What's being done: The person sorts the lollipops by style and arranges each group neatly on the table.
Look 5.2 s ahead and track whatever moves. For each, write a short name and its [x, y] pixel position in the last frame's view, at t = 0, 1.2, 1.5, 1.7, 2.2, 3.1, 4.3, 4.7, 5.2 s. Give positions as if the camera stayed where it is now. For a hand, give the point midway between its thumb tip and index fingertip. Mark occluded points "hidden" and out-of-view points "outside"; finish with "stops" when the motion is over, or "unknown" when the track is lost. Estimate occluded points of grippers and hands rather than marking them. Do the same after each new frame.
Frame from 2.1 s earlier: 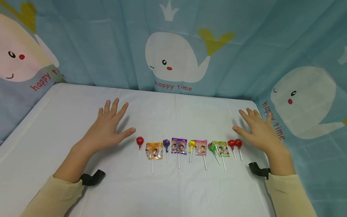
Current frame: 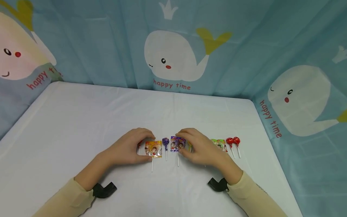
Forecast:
flat lollipop in orange wrapper: [153, 149] [154, 148] [154, 148] [154, 147] [154, 145] [152, 128] [151, 120] stops
left hand: [149, 151] [150, 152] [150, 152] [150, 151] [150, 147] [147, 131] [147, 123] stops

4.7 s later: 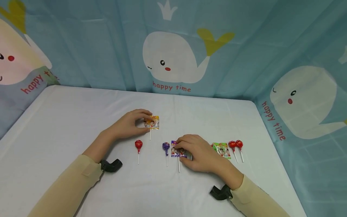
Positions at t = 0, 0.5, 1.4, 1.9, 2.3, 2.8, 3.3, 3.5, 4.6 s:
right hand: [174, 155] [174, 155] [174, 155] [173, 155] [174, 154] [174, 153] [173, 152] [173, 152] [172, 147]

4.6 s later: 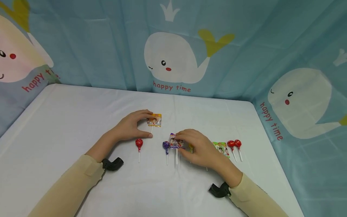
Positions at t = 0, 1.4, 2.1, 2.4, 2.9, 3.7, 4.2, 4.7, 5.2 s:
flat lollipop in purple wrapper: [177, 142] [165, 126] [158, 118] [156, 112] [160, 114] [162, 119] stops
right hand: [173, 146] [161, 129] [153, 120] [151, 114] [155, 114] [157, 120] stops

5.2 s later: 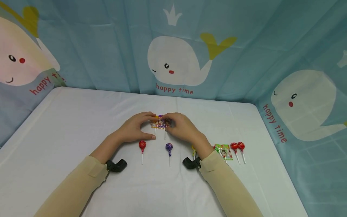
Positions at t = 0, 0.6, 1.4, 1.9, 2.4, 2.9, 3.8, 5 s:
right hand: [160, 124] [158, 123] [159, 126] [162, 131] [167, 137] [172, 143] [183, 148] [198, 151]

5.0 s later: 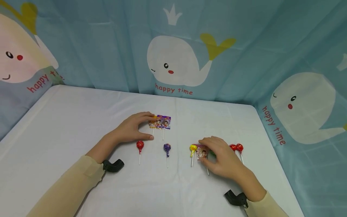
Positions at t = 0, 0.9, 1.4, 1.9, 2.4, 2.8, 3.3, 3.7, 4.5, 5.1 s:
flat lollipop in pink wrapper: [203, 153] [203, 152] [203, 151] [203, 150] [204, 150] [203, 149] [203, 149] [203, 148] [202, 146] [202, 142]
right hand: [196, 152] [199, 153] [199, 153] [198, 152] [198, 151] [197, 151] [197, 150] [197, 150] [197, 147] [196, 145]

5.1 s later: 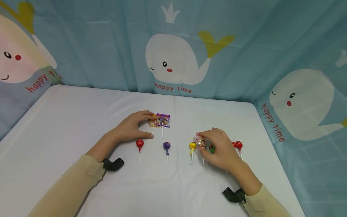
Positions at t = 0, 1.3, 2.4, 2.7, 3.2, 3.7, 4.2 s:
flat lollipop in pink wrapper: [201, 140] [201, 133] [194, 125] [190, 123] [185, 121] [178, 119] [172, 117]
right hand: [196, 143] [195, 135] [187, 127] [184, 125] [178, 122] [171, 120] [166, 117]

